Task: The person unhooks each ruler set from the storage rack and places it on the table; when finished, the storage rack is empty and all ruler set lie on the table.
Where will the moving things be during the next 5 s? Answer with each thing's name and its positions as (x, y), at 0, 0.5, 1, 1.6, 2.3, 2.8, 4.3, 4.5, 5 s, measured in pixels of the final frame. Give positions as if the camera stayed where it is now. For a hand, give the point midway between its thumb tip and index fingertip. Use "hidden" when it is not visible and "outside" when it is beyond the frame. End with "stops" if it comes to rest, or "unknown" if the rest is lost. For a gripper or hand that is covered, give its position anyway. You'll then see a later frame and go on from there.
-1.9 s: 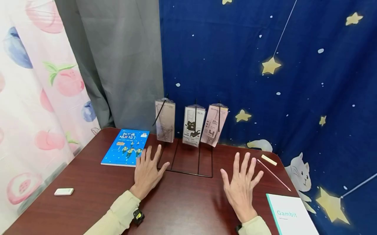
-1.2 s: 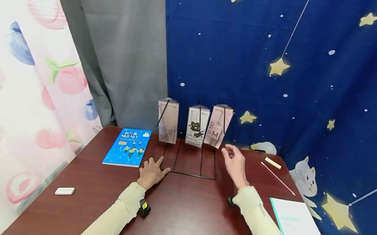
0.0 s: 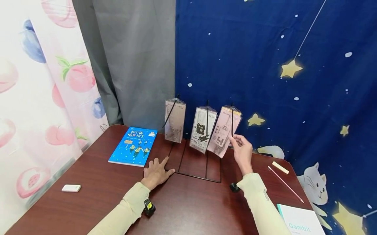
pink ruler set: (224, 132) (225, 143) (225, 153) (226, 166) (248, 191) (266, 213) (265, 220) (258, 219) (258, 219)
right hand: (228, 137) (231, 146) (230, 155) (232, 169) (256, 189) (273, 214) (277, 212) (263, 187) (238, 147)

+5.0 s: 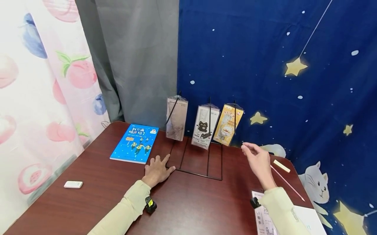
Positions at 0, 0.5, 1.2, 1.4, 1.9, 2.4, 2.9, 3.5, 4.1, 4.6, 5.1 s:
yellow duck ruler set: (228, 125) (228, 125) (227, 125) (227, 126) (227, 132) (228, 136) (228, 143) (228, 150) (229, 157) (234, 171) (246, 202)
right hand: (240, 145) (235, 132) (231, 127) (231, 128) (231, 133) (232, 138) (233, 145) (233, 152) (235, 159) (241, 172) (253, 198)

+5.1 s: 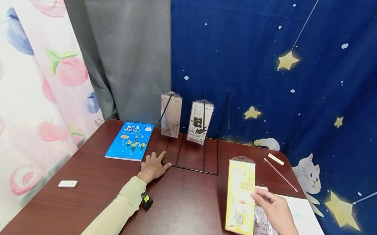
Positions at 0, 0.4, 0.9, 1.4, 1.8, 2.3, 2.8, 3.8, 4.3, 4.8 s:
yellow duck ruler set: (240, 196) (240, 206) (238, 209) (237, 209) stops
white ruler set with black cats: (200, 122) (200, 122) (200, 122) (200, 122) (200, 122) (200, 122) (200, 122) (200, 125) (200, 133) (200, 143)
right hand: (248, 191) (247, 203) (245, 207) (245, 204) (224, 182) (210, 142) (207, 127) (205, 124) (205, 130) (206, 141)

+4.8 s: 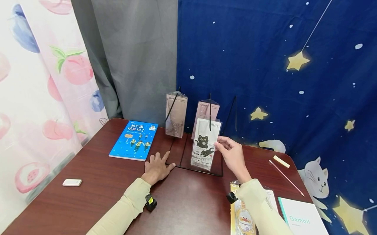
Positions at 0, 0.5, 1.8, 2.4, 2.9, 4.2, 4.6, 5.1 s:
white ruler set with black cats: (206, 144) (205, 154) (214, 200) (216, 207) stops
right hand: (212, 142) (212, 152) (223, 190) (225, 200) (225, 200) (226, 136) (216, 119) (211, 119)

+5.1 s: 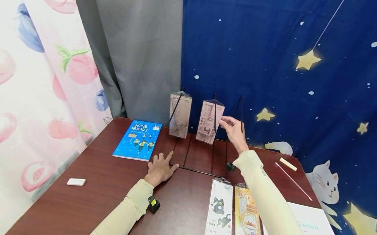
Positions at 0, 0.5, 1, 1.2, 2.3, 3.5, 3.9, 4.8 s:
pink ruler set: (210, 122) (211, 126) (209, 134) (210, 139) (211, 152) (206, 174) (198, 189) (192, 206)
right hand: (216, 119) (217, 121) (217, 129) (218, 133) (220, 146) (217, 169) (209, 181) (202, 195)

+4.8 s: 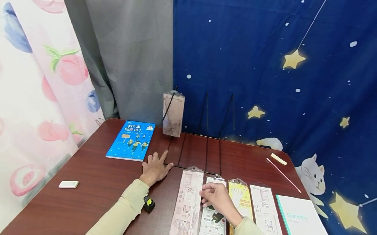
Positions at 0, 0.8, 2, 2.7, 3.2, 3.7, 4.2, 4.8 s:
beige translucent ruler set: (173, 115) (173, 115) (173, 115) (174, 115) (172, 119) (171, 129) (166, 142) (163, 154)
left hand: (166, 158) (166, 158) (160, 136) (162, 113) (160, 115) (159, 124) (154, 137) (148, 148)
right hand: (197, 192) (211, 173) (215, 164) stops

